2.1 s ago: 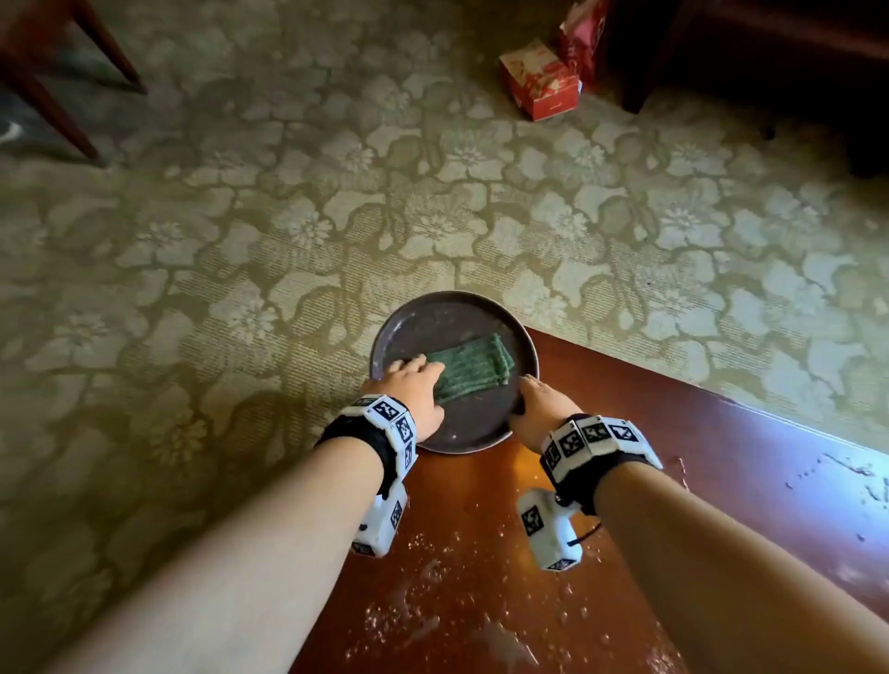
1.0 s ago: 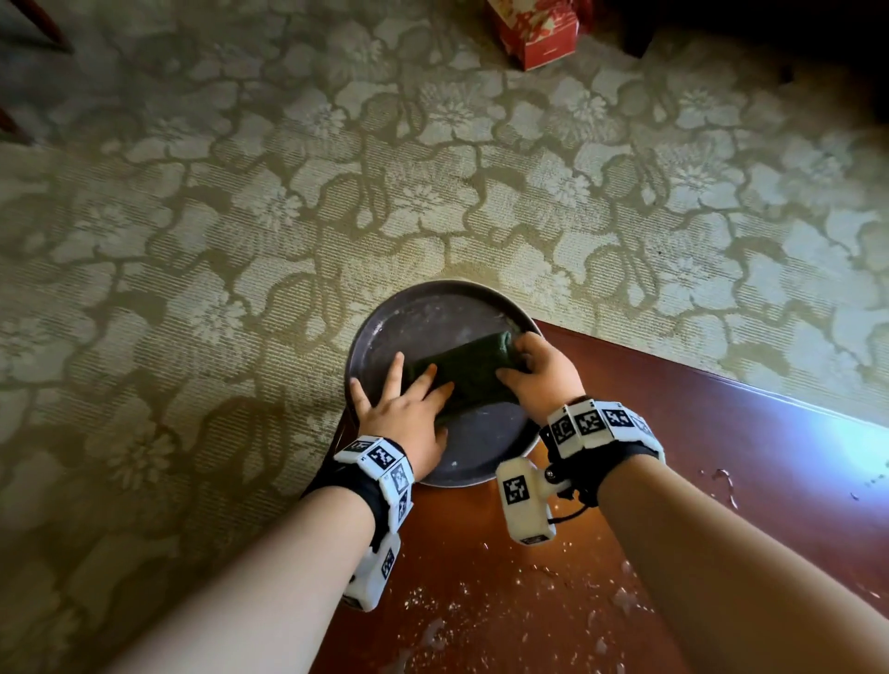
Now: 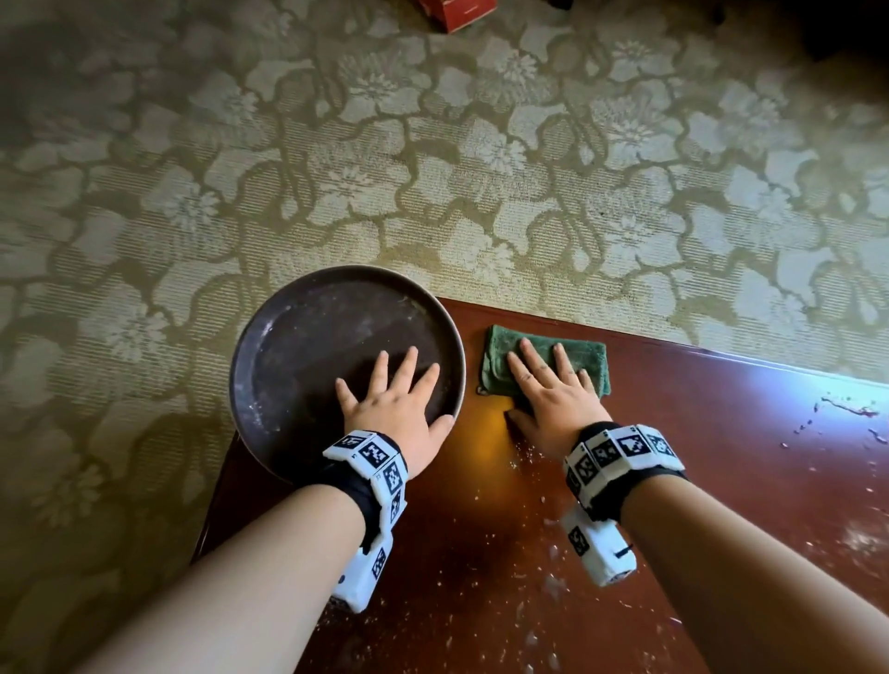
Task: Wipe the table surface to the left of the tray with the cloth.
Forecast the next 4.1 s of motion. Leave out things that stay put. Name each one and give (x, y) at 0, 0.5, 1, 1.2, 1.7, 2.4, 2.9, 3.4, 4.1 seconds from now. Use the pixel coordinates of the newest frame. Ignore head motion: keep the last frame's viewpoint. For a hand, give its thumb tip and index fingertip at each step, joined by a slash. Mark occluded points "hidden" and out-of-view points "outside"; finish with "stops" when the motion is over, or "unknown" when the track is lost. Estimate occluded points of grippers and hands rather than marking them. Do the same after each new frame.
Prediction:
folded green cloth: (545, 364) (518, 379) (542, 359) (530, 374) (564, 372) (552, 422) (599, 369) (553, 425) (491, 500)
left hand: (451, 411)/(436, 360) (449, 408)/(436, 364) (464, 445)/(456, 379) (463, 442)/(456, 380) (449, 446)/(439, 385) (453, 451)/(445, 385) (447, 445)/(447, 386) (434, 463)/(429, 392) (409, 478)/(413, 408)
right hand: (509, 406)/(510, 351) (465, 425)/(475, 370) (486, 401)/(507, 344) (471, 421)/(488, 361) (510, 407)/(530, 354) (516, 472)/(513, 410) (544, 397)/(564, 350) (514, 469)/(521, 408) (476, 561)/(454, 487)

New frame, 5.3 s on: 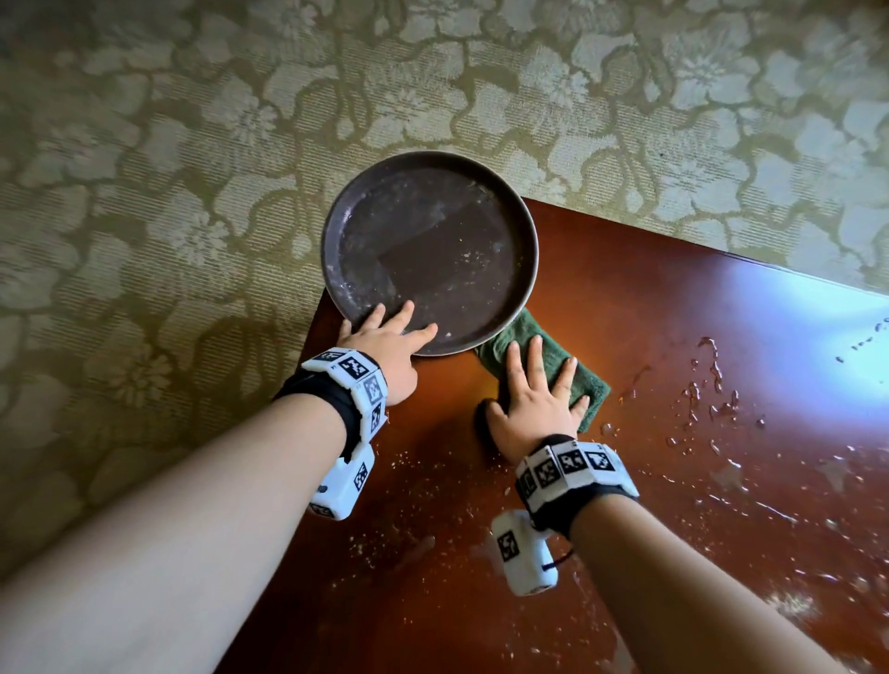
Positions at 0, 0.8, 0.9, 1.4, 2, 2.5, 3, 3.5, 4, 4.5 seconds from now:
folded green cloth: (545, 366) (510, 383) (483, 392) (419, 439) (408, 434) (350, 392) (380, 439) (364, 404) (360, 478) (378, 432)
left hand: (398, 364)/(435, 320) (390, 371)/(434, 324) (391, 371)/(435, 324) (427, 391)/(465, 360) (397, 463)/(447, 415) (325, 407)/(388, 364) (396, 479)/(424, 433) (427, 439)/(416, 383) (416, 526)/(408, 460) (441, 481)/(430, 420)
right hand: (490, 398)/(511, 341) (505, 405)/(476, 357) (474, 418)/(442, 367) (520, 388)/(506, 350) (504, 369)/(526, 319) (503, 369)/(525, 319) (500, 374)/(522, 319) (490, 392)/(513, 321) (465, 413)/(497, 341) (466, 413)/(497, 340)

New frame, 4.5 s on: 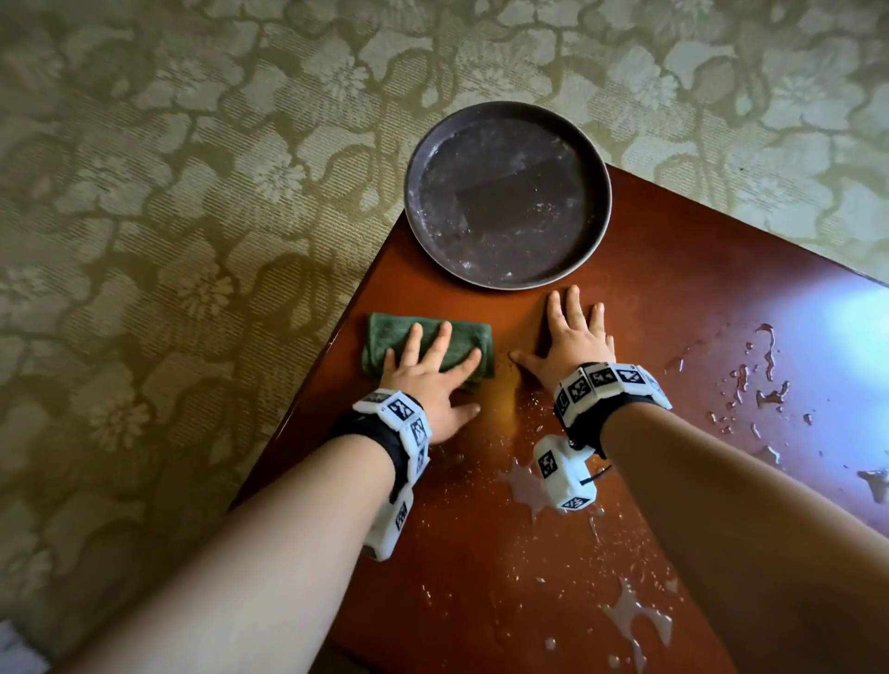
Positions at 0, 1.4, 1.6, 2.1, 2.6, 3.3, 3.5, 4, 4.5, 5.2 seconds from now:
folded green cloth: (428, 349) (372, 411) (368, 388) (342, 483) (388, 399) (349, 423) (347, 406) (318, 525) (315, 441) (307, 540)
left hand: (479, 403)/(478, 349) (419, 459)/(421, 403) (418, 429)/(414, 375) (384, 539)/(392, 476) (446, 451)/(442, 393) (399, 464)/(401, 411) (392, 457)/(399, 403) (363, 593)/(373, 524) (373, 484)/(368, 426) (355, 594)/(359, 526)
right hand: (512, 351)/(555, 288) (474, 388)/(493, 325) (474, 390)/(493, 325) (438, 406)/(459, 336) (471, 390)/(460, 339) (423, 419)/(436, 348) (421, 420)/(436, 347) (398, 436)/(414, 367) (402, 439)/(418, 370) (401, 469)/(398, 399)

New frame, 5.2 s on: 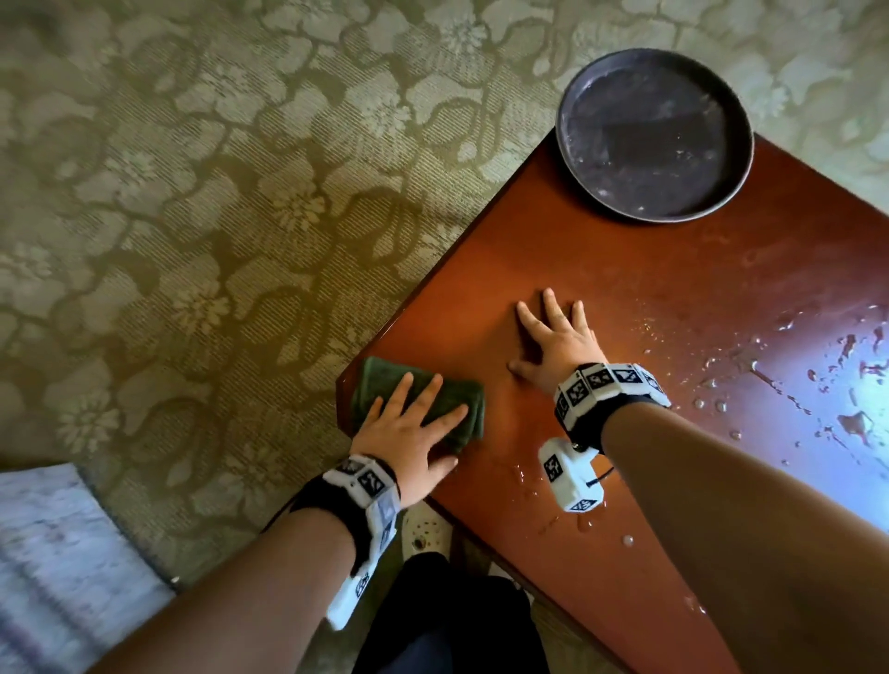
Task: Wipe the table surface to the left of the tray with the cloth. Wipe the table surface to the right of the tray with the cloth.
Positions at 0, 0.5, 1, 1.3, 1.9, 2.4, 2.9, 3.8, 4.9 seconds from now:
folded green cloth: (420, 403) (403, 397) (434, 398) (470, 327) (501, 430) (500, 417) (586, 309) (681, 304) (652, 375)
left hand: (458, 456)/(466, 402) (475, 431)/(451, 374) (502, 425)/(481, 375) (540, 367)/(519, 315) (534, 487)/(552, 434) (438, 379)/(456, 329) (506, 332)/(522, 277) (596, 298)/(614, 242) (534, 363)/(563, 294)
right hand: (511, 363)/(520, 299) (509, 358)/(520, 297) (568, 330)/(570, 282) (579, 332)/(565, 285) (576, 347)/(566, 308) (512, 460)/(480, 398) (620, 326)/(599, 291) (667, 332)/(659, 290) (643, 405)/(637, 358)

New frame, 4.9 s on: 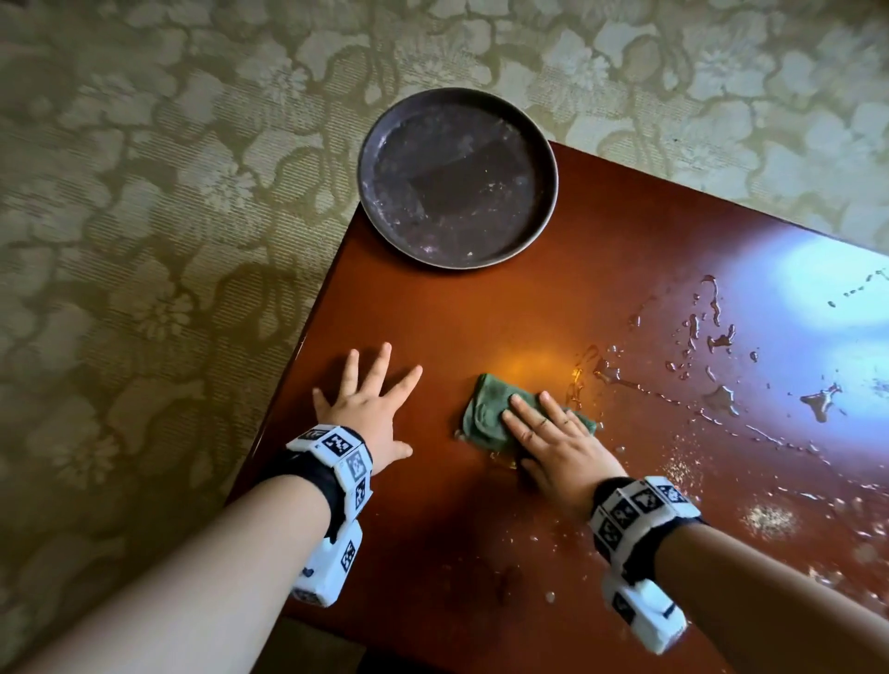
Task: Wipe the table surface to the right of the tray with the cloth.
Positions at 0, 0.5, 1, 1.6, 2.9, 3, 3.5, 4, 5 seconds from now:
folded green cloth: (525, 421) (506, 389) (548, 383) (496, 473) (400, 468) (392, 507) (409, 533) (386, 587) (508, 503)
left hand: (411, 446)/(420, 366) (403, 457)/(413, 377) (401, 476)/(415, 393) (363, 498)/(383, 412) (323, 547)/(329, 458) (320, 546)/(329, 459) (299, 561)/(297, 476) (295, 566)/(298, 483) (414, 520)/(425, 449)
right hand: (525, 456)/(507, 407) (513, 421)/(486, 369) (562, 413)/(539, 362) (537, 465)/(501, 434) (409, 494)/(369, 454) (407, 532)/(355, 497) (452, 528)/(403, 508) (411, 612)/(349, 611) (517, 536)/(476, 494)

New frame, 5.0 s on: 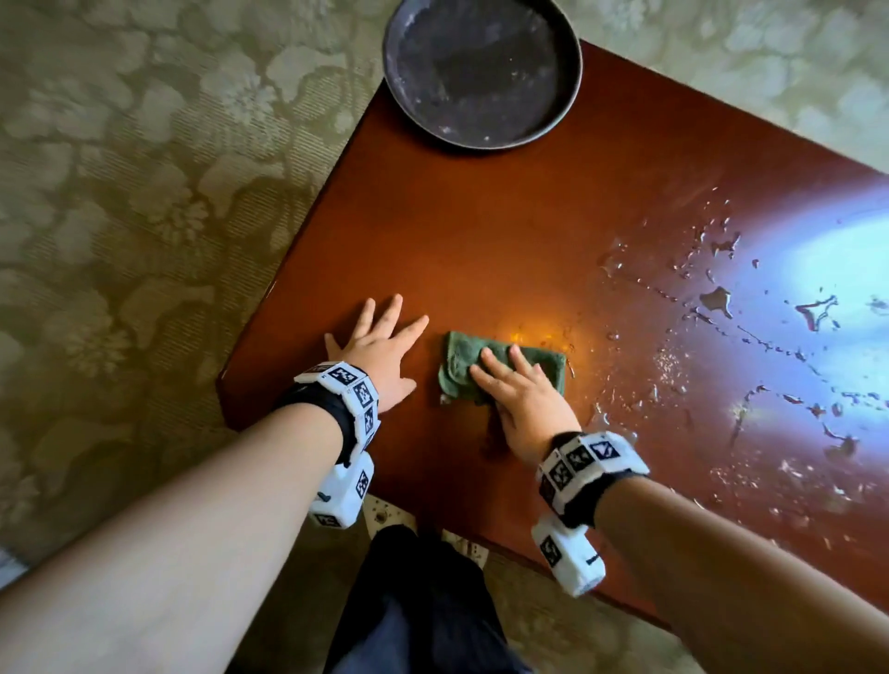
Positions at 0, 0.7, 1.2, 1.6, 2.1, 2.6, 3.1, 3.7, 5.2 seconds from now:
folded green cloth: (501, 371) (512, 368) (577, 221) (669, 147) (726, 127) (652, 247) (696, 162) (758, 128) (738, 172)
left hand: (411, 381)/(427, 319) (416, 320)/(457, 279) (508, 293)/(510, 226) (582, 208)/(598, 158) (583, 184)/(600, 144) (586, 219)/(603, 159) (580, 235)/(602, 162) (580, 233)/(605, 159) (601, 245)/(620, 163)
right hand: (507, 401)/(472, 361) (539, 389)/(484, 352) (593, 252)/(556, 200) (679, 179)/(650, 129) (713, 152)/(708, 109) (668, 255)/(634, 235) (702, 189)/(685, 142) (776, 146)/(760, 113) (718, 190)/(719, 147)

